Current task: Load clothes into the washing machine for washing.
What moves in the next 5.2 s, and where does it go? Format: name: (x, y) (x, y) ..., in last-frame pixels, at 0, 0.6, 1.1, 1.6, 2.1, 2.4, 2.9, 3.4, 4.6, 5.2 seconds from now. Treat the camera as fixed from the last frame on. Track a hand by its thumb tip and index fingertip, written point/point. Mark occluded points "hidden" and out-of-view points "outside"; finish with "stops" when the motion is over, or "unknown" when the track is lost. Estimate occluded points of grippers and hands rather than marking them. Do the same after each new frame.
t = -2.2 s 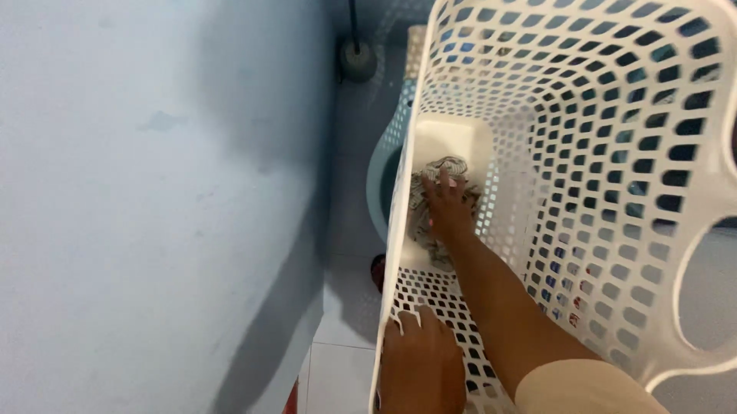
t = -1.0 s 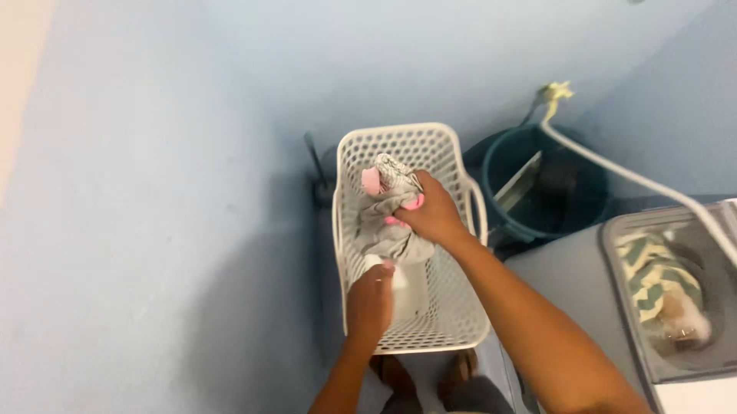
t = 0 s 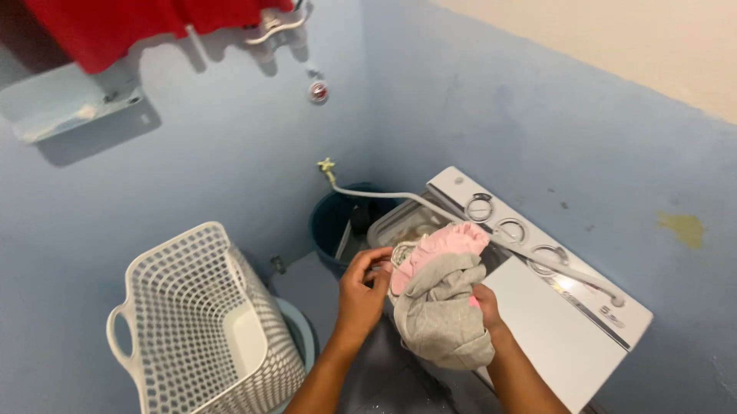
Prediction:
grey garment: (443, 313) (473, 315) (433, 286) (497, 311) (554, 316) (567, 306) (638, 314) (595, 265) (580, 243) (554, 233)
pink shorts: (438, 247) (471, 260) (454, 255) (497, 272) (517, 286) (522, 282) (531, 297) hidden (544, 306) (544, 306)
white striped shorts: (403, 254) (503, 264) (481, 257) (546, 285) (507, 271) stops
left hand: (389, 263)/(388, 249) (455, 268)/(456, 253) (431, 246)/(435, 246) (477, 252)/(479, 254) (495, 300)/(500, 291) (505, 302)/(511, 290) (547, 300)/(551, 278) (556, 225)/(568, 244) (510, 238)/(505, 231) (491, 231)/(495, 225)
right hand: (456, 280)/(440, 274) (475, 308)/(460, 298) (451, 296)/(444, 273) (518, 332)/(513, 309) (568, 346)/(578, 341) (529, 356)/(560, 318) (684, 324)/(662, 308) (641, 260)/(628, 260) (580, 208)/(567, 219) (592, 217)/(578, 222)

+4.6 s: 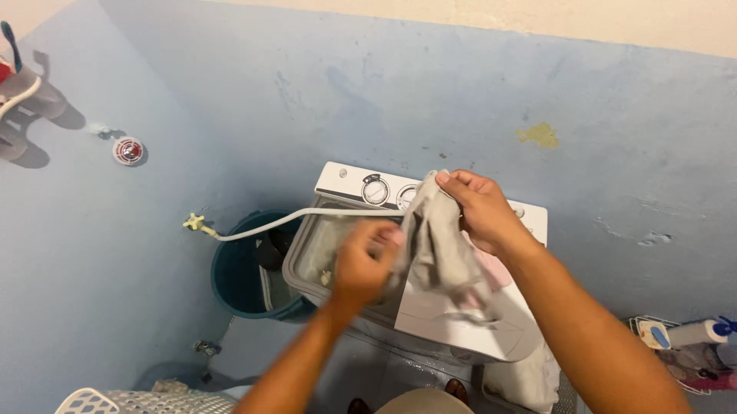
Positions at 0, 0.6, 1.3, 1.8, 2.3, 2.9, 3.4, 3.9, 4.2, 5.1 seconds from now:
grey garment: (440, 247) (420, 236) (356, 255) (293, 221) (288, 241) (325, 250) (348, 257) (348, 257) (348, 257) hidden
pink shorts: (489, 270) (489, 270) (489, 270) (489, 270) (489, 270) (489, 270) (489, 270) (464, 262) (466, 265) (401, 249)
left hand: (398, 236)/(392, 228) (381, 232)/(382, 223) (296, 204)/(298, 193) (255, 179)/(277, 171) (273, 191)/(281, 187) (316, 234)/(316, 231) (373, 269)/(374, 267) (447, 287)/(437, 268) (454, 255)/(455, 246) (384, 210)/(388, 218)
right hand: (442, 175)/(437, 191) (458, 174)/(451, 182) (447, 197)/(443, 193) (378, 151)/(372, 153) (354, 200)/(348, 195) (370, 257)/(367, 245) (468, 246)/(455, 241) (482, 288)/(477, 278) (479, 269)/(482, 249) (433, 224)/(425, 212)

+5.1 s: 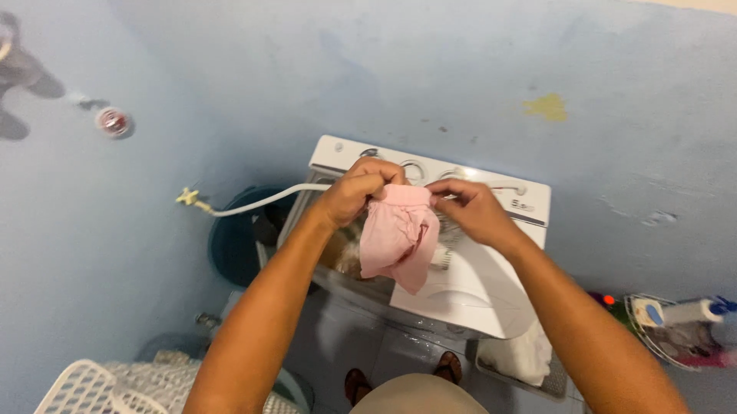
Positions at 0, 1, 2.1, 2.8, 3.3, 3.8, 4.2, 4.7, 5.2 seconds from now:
pink shorts: (400, 233) (368, 217) (366, 202) (366, 237) (339, 239) (368, 235) (373, 223) (355, 217) (333, 223)
left hand: (382, 192)/(386, 201) (351, 199)/(357, 179) (333, 199)/(333, 192) (336, 214)/(334, 204) (341, 198)/(340, 189) (321, 203)/(322, 187) (300, 222)/(306, 218) (295, 224)/(300, 222) (311, 227)/(316, 225)
right hand: (434, 207)/(426, 194) (406, 181)/(414, 174) (421, 191)/(423, 183) (411, 209)/(409, 200) (386, 206)/(376, 191) (395, 194)/(391, 191) (403, 185)/(396, 178) (398, 182)/(389, 174) (376, 191)/(367, 183)

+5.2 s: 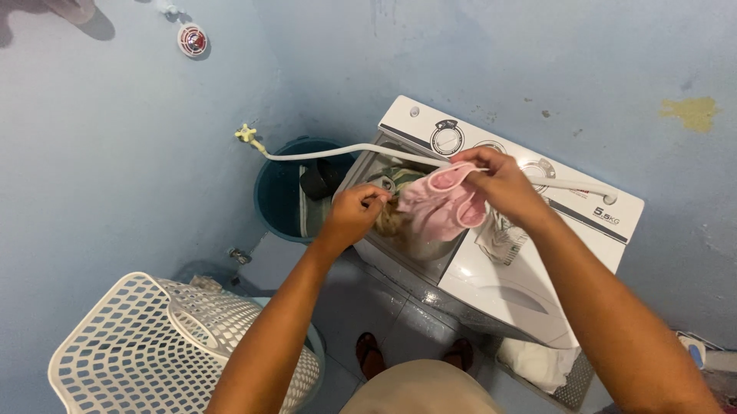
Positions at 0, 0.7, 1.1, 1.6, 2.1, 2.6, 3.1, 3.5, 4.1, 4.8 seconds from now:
pink shorts: (443, 202) (445, 232) stops
white striped shorts: (502, 237) (502, 237) (511, 230) (509, 233) (494, 246) (463, 219) (455, 208) (438, 206) (420, 235) (448, 270)
left hand: (385, 197)/(388, 196) (414, 215)/(415, 215) (462, 243)/(460, 243) (455, 231)/(454, 225) (471, 232)/(474, 219) (412, 227)/(410, 219) (415, 199)/(418, 182) (401, 193)/(394, 186) (401, 216)/(402, 207) (441, 281)/(442, 253)
right hand: (464, 173)/(455, 162) (511, 201)/(507, 197) (511, 239)/(525, 259) (517, 216)/(515, 214) (492, 227)/(484, 218) (491, 232)/(491, 225) (481, 198)/(479, 184) (466, 197)/(474, 194) (447, 235)/(446, 234) (440, 273)/(440, 258)

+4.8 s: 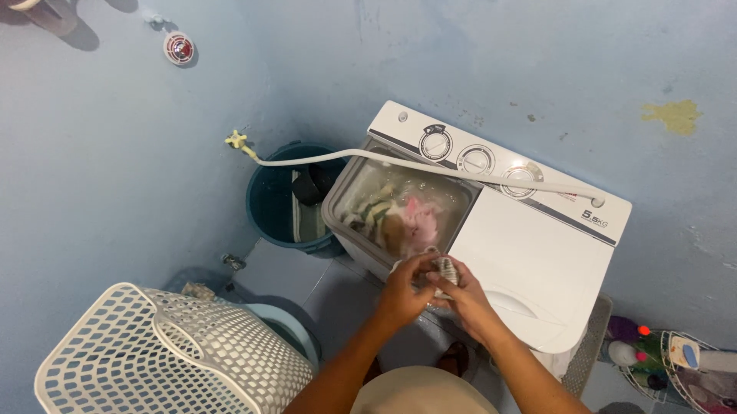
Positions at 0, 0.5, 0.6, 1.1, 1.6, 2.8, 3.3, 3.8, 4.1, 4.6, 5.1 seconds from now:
white striped shorts: (438, 274) (453, 267) (454, 267) (450, 268) (442, 235) (455, 212) stops
left hand: (434, 283)/(435, 255) (405, 278)/(407, 270) (407, 278)/(410, 270) (406, 282)/(410, 274) (382, 275)/(385, 266) (379, 268)/(381, 262) (385, 276)/(389, 267) (395, 294)/(397, 267) stops
right hand: (433, 275)/(434, 261) (467, 270)/(462, 264) (466, 269)/(461, 264) (462, 271)/(457, 268) (457, 237)/(456, 234) (443, 242)/(436, 233) (436, 263)/(429, 257) (434, 272)/(432, 264) stops

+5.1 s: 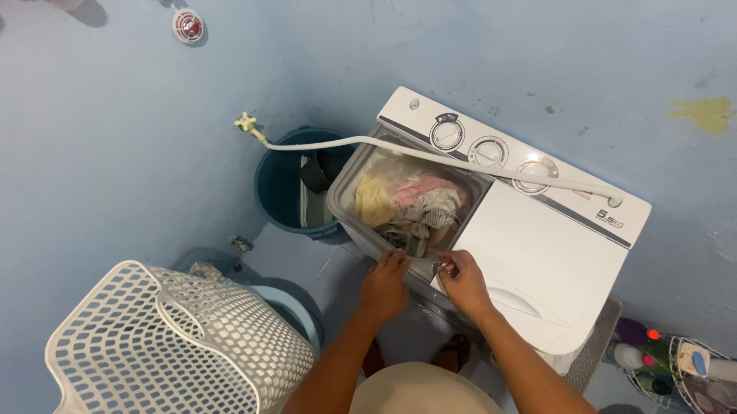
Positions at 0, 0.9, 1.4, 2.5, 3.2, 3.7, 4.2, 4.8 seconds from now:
left hand: (404, 287)/(407, 258) (408, 281)/(411, 256) (411, 269)/(408, 250) (457, 264)/(457, 271) (567, 305)/(561, 266) (472, 282)/(481, 249) (378, 253)/(378, 246) (344, 249)/(345, 246)
right hand: (440, 270)/(440, 257) (445, 267)/(443, 258) (444, 264)/(441, 254) (474, 259)/(467, 247) (543, 244)/(493, 227) (511, 244)/(469, 237) (429, 256)/(419, 251) (373, 242)/(366, 243)

